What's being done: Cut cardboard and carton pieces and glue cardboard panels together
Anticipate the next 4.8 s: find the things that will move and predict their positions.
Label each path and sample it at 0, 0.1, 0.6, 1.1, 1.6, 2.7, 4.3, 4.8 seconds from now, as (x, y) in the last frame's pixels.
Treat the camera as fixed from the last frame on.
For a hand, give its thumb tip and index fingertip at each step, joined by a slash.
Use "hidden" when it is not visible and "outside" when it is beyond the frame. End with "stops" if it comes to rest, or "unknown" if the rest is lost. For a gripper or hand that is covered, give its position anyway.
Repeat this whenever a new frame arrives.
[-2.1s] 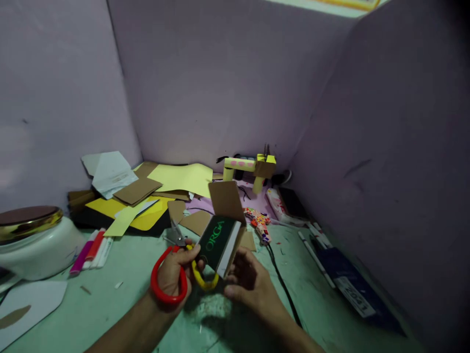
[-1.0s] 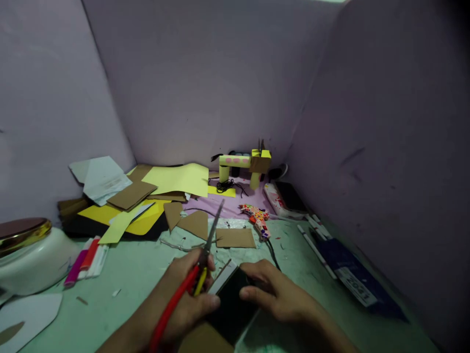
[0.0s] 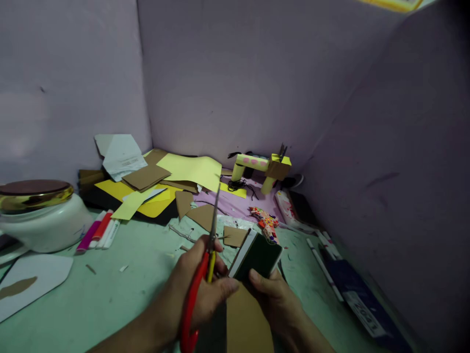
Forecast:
scissors with red and yellow handles: (207, 259) (214, 265) (214, 264) (212, 258) (214, 262) (205, 258) (227, 276) (226, 278)
folded green carton piece with brown inside and colored dots: (250, 279) (247, 278) (252, 276) (249, 278) (246, 282) (252, 257) (309, 269) (308, 270)
left hand: (231, 275)/(221, 253) (230, 279)/(227, 258) (233, 273)/(229, 262) (234, 276)/(225, 255) (228, 276)/(225, 262) (232, 277)/(221, 258) (209, 286)/(234, 253) (209, 284)/(233, 260)
right hand: (248, 274)/(237, 247) (248, 275)/(238, 248) (252, 272)/(240, 254) (251, 276)/(236, 248) (246, 279)/(235, 251) (257, 293)/(249, 281) (294, 275)/(290, 271) (292, 278)/(290, 271)

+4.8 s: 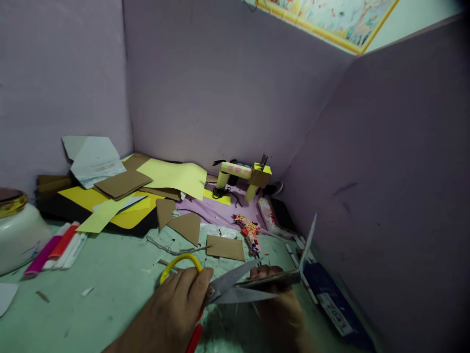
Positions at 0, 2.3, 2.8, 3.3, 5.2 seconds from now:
scissors with red and yellow handles: (207, 292) (213, 293) (214, 291) (220, 298) hidden
folded green carton piece with brown inside and colored dots: (285, 277) hidden hidden (284, 276) (256, 249)
left hand: (188, 301)/(214, 273) (192, 294)/(211, 275) (192, 297)/(212, 287) (201, 305)/(219, 298) unknown

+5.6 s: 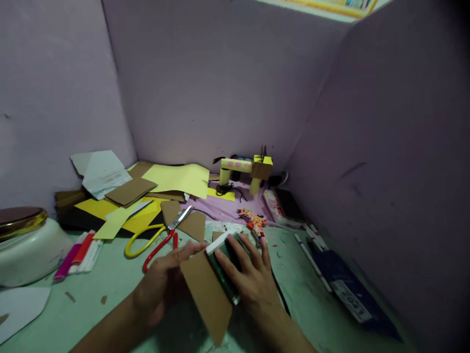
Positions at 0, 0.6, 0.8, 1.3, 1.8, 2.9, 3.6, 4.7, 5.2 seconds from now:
folded green carton piece with brown inside and colored dots: (217, 279) (200, 293) (203, 295) (221, 287) (221, 298) (229, 306) (221, 312) (235, 328) (223, 302)
right hand: (224, 275)/(216, 252) (243, 259)/(233, 250) (245, 272)/(239, 266) (265, 281)/(257, 259) (272, 274)/(263, 275) (247, 316)/(240, 273) (229, 338)/(232, 285) (238, 333)/(225, 333) outside/(236, 270)

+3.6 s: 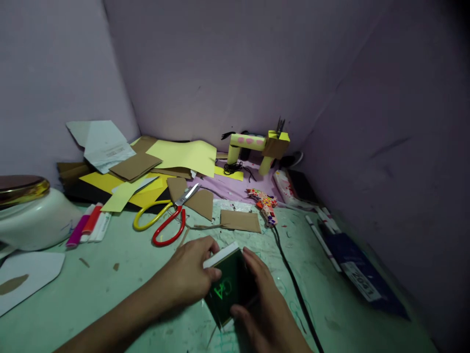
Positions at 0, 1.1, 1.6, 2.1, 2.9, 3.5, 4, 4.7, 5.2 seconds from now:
folded green carton piece with brown inside and colored dots: (229, 284) (247, 302) (233, 277) (243, 267) (231, 280) (237, 279) (242, 285) (241, 284) (237, 283)
left hand: (215, 274)/(219, 264) (226, 304)/(235, 313) (229, 257)/(221, 245) unknown
right hand: (236, 307)/(241, 261) (251, 308)/(234, 304) (222, 336)/(246, 247) (288, 287)/(258, 240) (230, 331)/(243, 264) (246, 293)/(236, 266) (247, 288)/(249, 284) (276, 277)/(257, 301) (263, 277)/(265, 304)

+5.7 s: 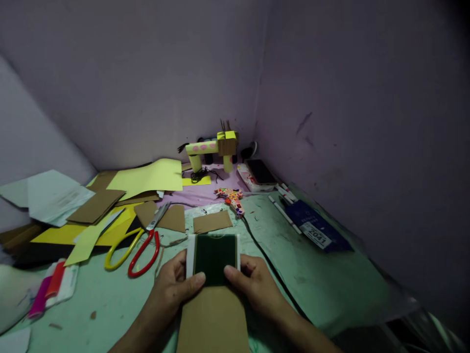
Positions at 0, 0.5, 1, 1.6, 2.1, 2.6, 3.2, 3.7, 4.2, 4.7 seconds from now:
folded green carton piece with brown inside and colored dots: (214, 280) (214, 283) (225, 273) (219, 275) (220, 285) (225, 267) (198, 265) (203, 265) (196, 256) (196, 257)
left hand: (209, 277)/(211, 249) (212, 288)/(218, 267) (200, 301)/(209, 265) (201, 274)/(201, 274) (202, 290)/(192, 314) (187, 263)/(198, 280) (194, 255)/(196, 249) (199, 256)/(197, 252) (197, 253)/(190, 244) (197, 252)/(192, 244)
right hand: (222, 269)/(219, 277) (223, 271)/(215, 265) (228, 260)/(221, 252) (242, 278)/(228, 270) (226, 280)/(227, 285) (223, 260)/(227, 264) (210, 296)/(192, 270) (215, 294)/(197, 270) (243, 236)/(223, 238) (240, 252)/(224, 245)

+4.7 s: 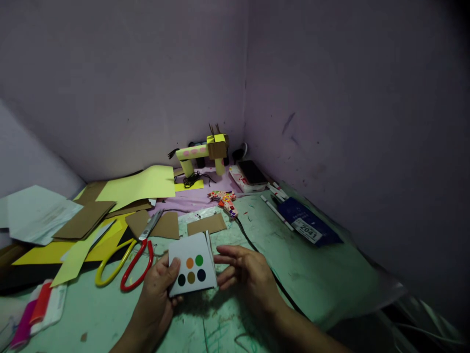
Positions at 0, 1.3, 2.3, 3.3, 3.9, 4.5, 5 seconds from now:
scissors with red and yellow handles: (134, 248) (134, 248) (134, 248) (139, 246) (138, 248) (160, 264) (166, 268)
folded green carton piece with brown inside and colored dots: (191, 264) (208, 286) (202, 302) (220, 251) (218, 255) (203, 250) (194, 266)
left hand: (191, 258)/(187, 251) (197, 272)/(201, 275) (189, 269)/(188, 295) (146, 259)/(142, 257) (130, 260)/(135, 263) (177, 268)/(166, 252) (183, 272)/(171, 254)
right hand: (234, 255)/(218, 249) (211, 270)/(214, 272) (200, 289)/(209, 286) (219, 240)/(216, 234) (220, 242)/(217, 239) (207, 236)/(211, 245) (201, 254)/(204, 265)

